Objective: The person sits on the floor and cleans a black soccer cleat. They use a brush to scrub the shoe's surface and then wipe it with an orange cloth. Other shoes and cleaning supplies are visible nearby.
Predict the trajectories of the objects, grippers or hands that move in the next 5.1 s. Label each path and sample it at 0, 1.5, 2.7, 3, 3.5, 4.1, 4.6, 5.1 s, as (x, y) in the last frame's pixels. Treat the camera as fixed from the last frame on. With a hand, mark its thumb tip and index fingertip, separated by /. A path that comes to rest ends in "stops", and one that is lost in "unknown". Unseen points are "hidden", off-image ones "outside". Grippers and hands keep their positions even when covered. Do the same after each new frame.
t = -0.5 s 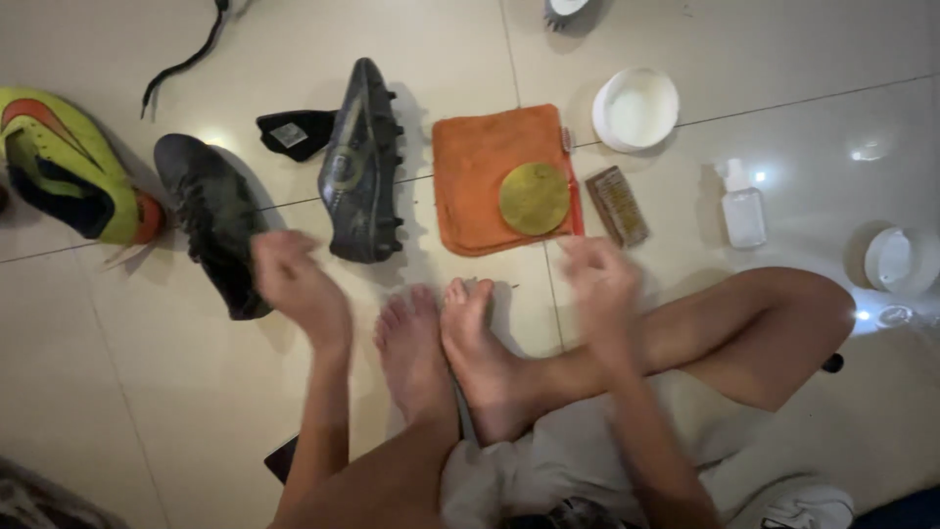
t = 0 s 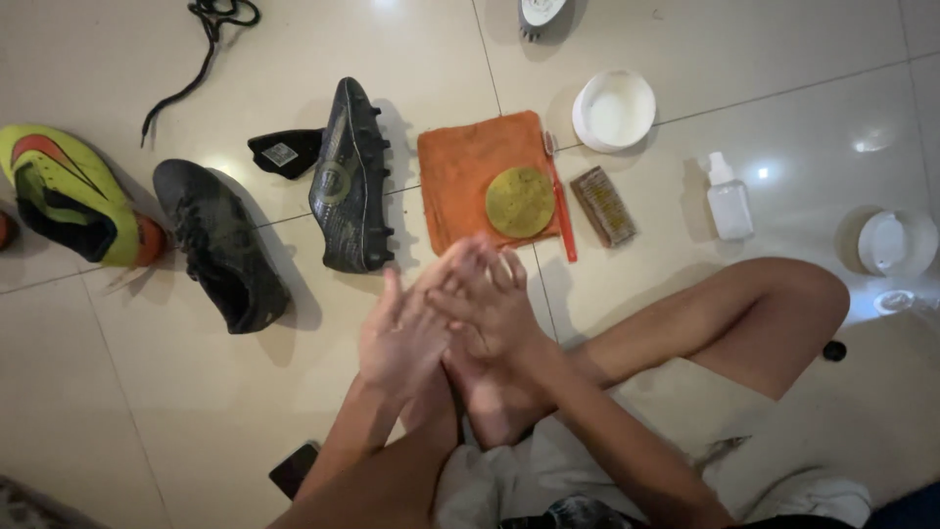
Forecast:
round yellow sponge: (520, 203) (520, 203) (634, 106) (615, 104) (614, 110) (615, 107) (613, 117) (607, 117)
left hand: (378, 266)/(465, 240) (479, 273)/(468, 266) (476, 265)/(479, 241) (473, 269)/(477, 246) (474, 268)/(475, 241) (473, 267)/(476, 241) (474, 267)/(476, 242) (384, 211)/(314, 180)
right hand: (450, 332)/(428, 296) (560, 186)/(564, 172) (632, 124)/(636, 97) (622, 132)/(601, 104) (616, 131)/(600, 105) (620, 142)/(597, 109) (619, 149)/(597, 120) (457, 264)/(446, 209)

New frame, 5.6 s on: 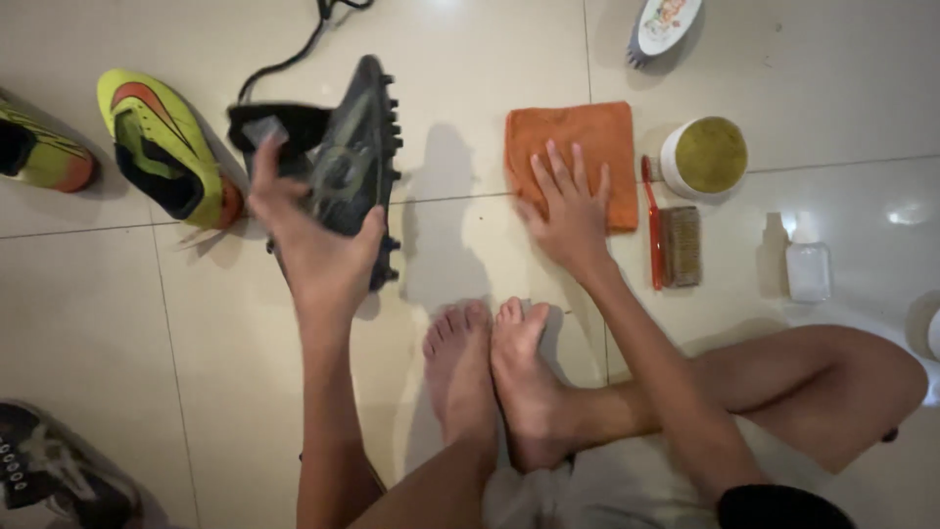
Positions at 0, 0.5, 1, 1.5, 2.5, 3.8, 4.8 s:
black soccer cleat with loose tongue: (352, 169) (169, 187) (228, 185) (377, 153) (439, 215) (377, 197) (409, 164)
orange cloth: (571, 166) (514, 202) (442, 97) (466, 315) (613, 39) (579, 78) (555, 173)
left hand: (381, 215)/(265, 133) (157, 281)/(24, 259) (239, 226)/(192, 184) (342, 184)/(334, 128) (400, 241)/(402, 199) (372, 179)/(405, 171) (373, 177)/(389, 180)
right hand: (518, 201)/(533, 156) (511, 262)/(486, 246) (489, 61)/(479, 62) (485, 250)/(478, 269) (683, 17)/(663, 14) (549, 223)/(539, 201) (634, 200)/(612, 170)

